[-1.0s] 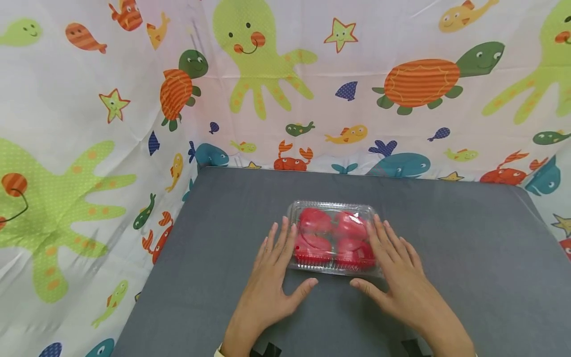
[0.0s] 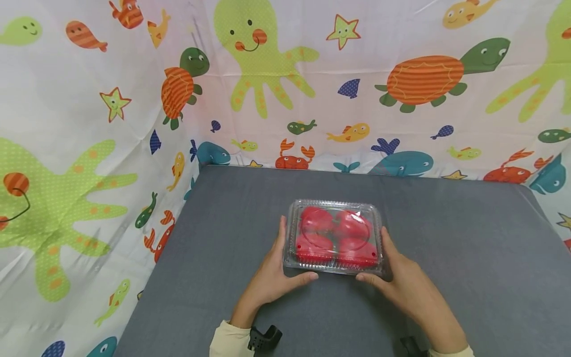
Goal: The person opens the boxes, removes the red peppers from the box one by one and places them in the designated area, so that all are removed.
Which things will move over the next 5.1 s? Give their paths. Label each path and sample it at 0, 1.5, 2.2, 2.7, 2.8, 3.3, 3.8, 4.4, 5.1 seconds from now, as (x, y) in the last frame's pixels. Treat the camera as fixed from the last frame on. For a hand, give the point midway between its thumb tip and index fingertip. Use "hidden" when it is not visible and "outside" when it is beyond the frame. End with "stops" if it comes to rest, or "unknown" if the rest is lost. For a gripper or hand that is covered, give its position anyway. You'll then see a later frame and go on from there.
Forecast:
clear plastic clamshell box: (334, 236) (331, 234) (331, 233) (331, 231) (332, 230) (334, 228) (334, 223) (334, 219) (335, 216)
left hand: (299, 243) (293, 240) (292, 241) (289, 233) stops
right hand: (371, 251) (371, 253) (375, 252) (379, 245) (381, 241) (388, 215) (386, 188) (382, 182) (373, 190)

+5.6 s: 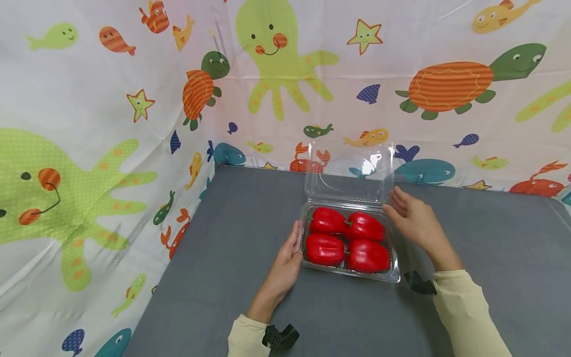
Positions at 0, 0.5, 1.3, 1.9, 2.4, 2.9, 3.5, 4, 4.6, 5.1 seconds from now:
right hand: (388, 197) (386, 203) (367, 234) (362, 252) (360, 252) (361, 254) (363, 255) (362, 253) (365, 255) (367, 254)

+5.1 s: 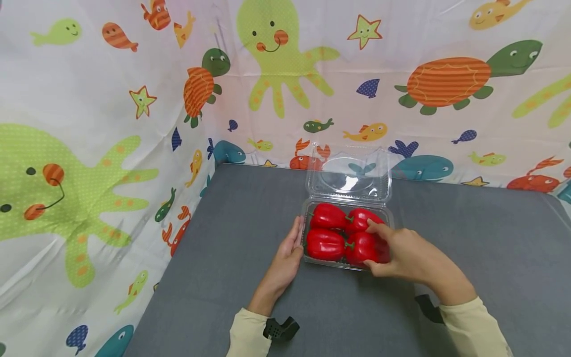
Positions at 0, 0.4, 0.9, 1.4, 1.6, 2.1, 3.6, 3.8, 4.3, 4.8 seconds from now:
red bell pepper: (367, 249) (369, 247) (390, 229) (413, 214) (420, 212) (424, 215) stops
right hand: (368, 249) (370, 247) (388, 230) (414, 216) (419, 215) (422, 214) (419, 210) (420, 209) (417, 207) (401, 205)

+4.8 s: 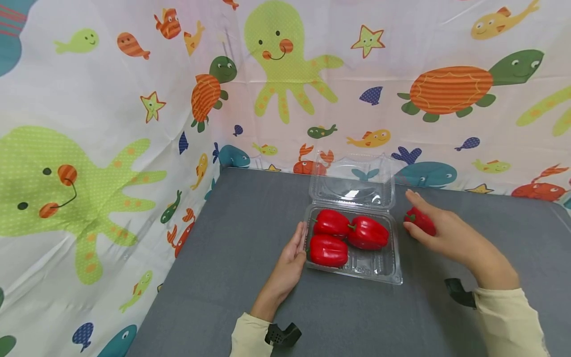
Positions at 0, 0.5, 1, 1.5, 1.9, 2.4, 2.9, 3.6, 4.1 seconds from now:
right hand: (403, 210) (383, 220) (368, 228) (366, 230) (365, 231) (366, 230) (366, 230) (368, 231) (373, 227)

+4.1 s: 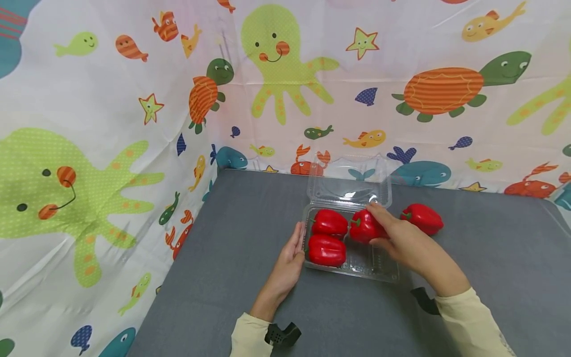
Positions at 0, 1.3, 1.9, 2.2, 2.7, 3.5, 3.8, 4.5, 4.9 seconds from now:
red bell pepper: (368, 226) (392, 216) (412, 212) (427, 209) (444, 211) (466, 218) (469, 221) (476, 226) (477, 227)
right hand: (370, 226) (395, 215) (416, 210) (430, 209) (446, 209) (471, 214) (474, 216) (481, 219) (481, 222)

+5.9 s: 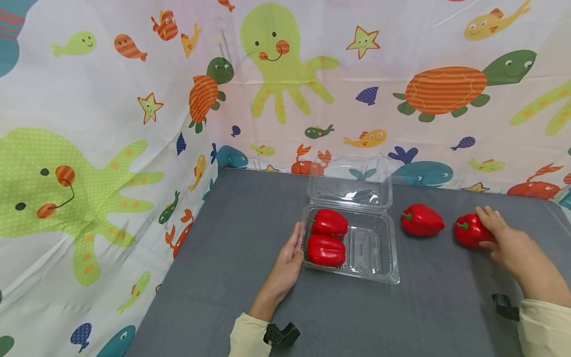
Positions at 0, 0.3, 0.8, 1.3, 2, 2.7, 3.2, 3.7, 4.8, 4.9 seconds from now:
right hand: (480, 226) (478, 225) (480, 225) (482, 226) (455, 217) (392, 224) (356, 235) (332, 245) (319, 249) (319, 249)

